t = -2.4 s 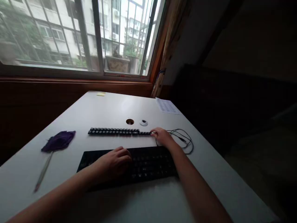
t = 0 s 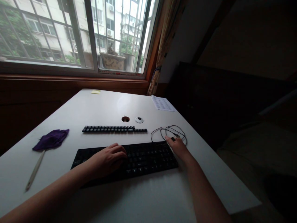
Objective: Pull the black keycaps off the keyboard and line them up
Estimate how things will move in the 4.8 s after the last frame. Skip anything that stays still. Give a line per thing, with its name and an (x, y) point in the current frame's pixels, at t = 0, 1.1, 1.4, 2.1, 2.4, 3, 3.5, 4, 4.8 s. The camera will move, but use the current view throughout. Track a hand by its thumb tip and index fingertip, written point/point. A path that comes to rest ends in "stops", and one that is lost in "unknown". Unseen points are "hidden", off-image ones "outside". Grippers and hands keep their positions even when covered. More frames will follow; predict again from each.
keycap puller: (174, 139) (167, 141) (155, 145) (140, 156) (138, 156) (140, 153) stops
left hand: (122, 160)/(128, 160) (122, 161)/(128, 160) (123, 160)/(129, 157) (123, 159)/(127, 149) (121, 159)/(126, 146) (122, 160)/(125, 157) (122, 161)/(123, 158) (121, 158)/(123, 153) (119, 153)/(123, 149)
right hand: (165, 137)/(171, 147) (159, 137)/(166, 147) (147, 141)/(154, 150) (130, 154)/(133, 160) (128, 156)/(133, 161) (130, 152)/(133, 161) (130, 154)/(131, 161) (132, 151)/(133, 162) (138, 145)/(134, 155)

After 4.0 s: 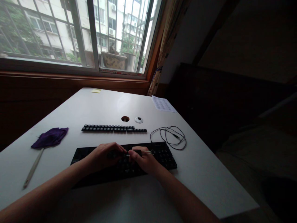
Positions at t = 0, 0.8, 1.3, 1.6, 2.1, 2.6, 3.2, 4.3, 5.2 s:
keycap puller: (139, 152) (139, 152) (151, 155) (138, 160) (136, 160) (158, 138) (157, 131) (154, 130) (154, 130)
black keycap: hidden (120, 149) (121, 149) (123, 153) (124, 156) (148, 134) (150, 129) stops
left hand: (120, 158)/(122, 153) (118, 153)/(122, 149) (119, 153)/(121, 148) (121, 157)/(120, 154) (121, 160)/(121, 158) (122, 161)/(128, 158) (118, 173)/(132, 165) stops
right hand: (131, 151)/(132, 162) (137, 145)/(133, 155) (143, 146)/(137, 147) (129, 157)/(127, 152) (128, 160)/(126, 154) (151, 137)/(150, 134) (152, 131)/(151, 130) (150, 131)/(149, 130) (150, 131)/(148, 130)

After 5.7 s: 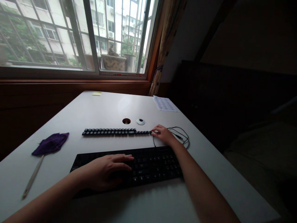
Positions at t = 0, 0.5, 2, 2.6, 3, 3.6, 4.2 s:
keycap puller: (156, 132) (157, 132) (157, 132) (157, 132) (160, 130) (178, 135) (185, 141)
left hand: (118, 180)/(132, 172) (119, 179)/(132, 171) (129, 145)/(131, 139) (129, 145)/(132, 139) (129, 146)/(131, 144) (131, 151)/(131, 152) (134, 155)/(132, 155)
right hand: (152, 134)/(151, 132) (152, 134)/(151, 132) (152, 134)/(151, 132) (152, 134)/(151, 132) (156, 131)/(155, 129) (178, 125)/(176, 134) (182, 136)/(183, 148)

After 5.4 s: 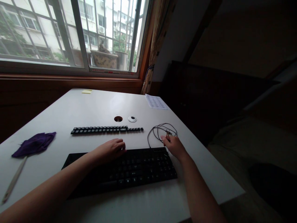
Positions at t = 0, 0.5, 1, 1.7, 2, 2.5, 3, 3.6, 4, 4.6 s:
keycap puller: (168, 136) (172, 141) (173, 142) (173, 140) (171, 139) (169, 138) (168, 137) (170, 138) (158, 142) (140, 151)
left hand: (125, 151)/(124, 151) (125, 151)/(124, 151) (125, 151)/(124, 151) (125, 151)/(124, 152) (125, 151)/(124, 152) (125, 151)/(124, 152) (126, 151)/(124, 152) (125, 151)/(124, 152) (125, 150)/(127, 149) (130, 160)/(135, 155)
right hand: (162, 137)/(165, 146) (165, 141)/(168, 148) (163, 140)/(171, 149) (165, 138)/(170, 147) (165, 136)/(168, 145) (161, 137)/(165, 147) (160, 137)/(165, 147) (162, 136)/(166, 146) (152, 137)/(151, 146) (142, 141)/(140, 150)

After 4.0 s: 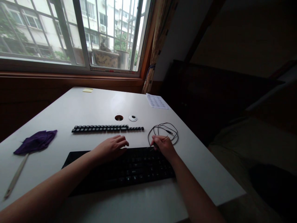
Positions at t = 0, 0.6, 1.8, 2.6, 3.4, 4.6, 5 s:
keycap puller: (159, 141) (141, 150) (139, 153) (139, 153) (139, 150) (141, 149) (141, 148)
left hand: (126, 149)/(128, 147) (131, 158)/(136, 154) (131, 162)/(131, 161) (129, 159)/(132, 159) (129, 159)/(133, 156) (127, 148)/(130, 147) (127, 148)/(132, 145)
right hand: (153, 136)/(151, 145) (143, 140)/(140, 149) (139, 143)/(135, 153) (139, 144)/(136, 154) (141, 140)/(135, 149) (141, 141)/(136, 144) (141, 141)/(136, 145)

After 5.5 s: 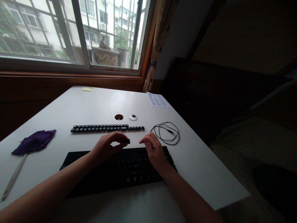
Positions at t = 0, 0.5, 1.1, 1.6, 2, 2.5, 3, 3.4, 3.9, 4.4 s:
keycap puller: (153, 148) (142, 155) (144, 155) (156, 141) (158, 130) (152, 127) stops
black keycap: (128, 141) (129, 147) (131, 147) (146, 135) (150, 128) (147, 127) stops
left hand: (126, 145)/(127, 140) (128, 151)/(124, 149) (128, 151)/(128, 147) (127, 152)/(129, 151) (127, 154)/(130, 154) stops
right hand: (146, 139)/(141, 144) (134, 152)/(131, 146) (135, 151)/(132, 146) (149, 139)/(147, 134) (152, 131)/(151, 128) (149, 129)/(147, 127) (149, 129)/(147, 126) (148, 129)/(146, 126) stops

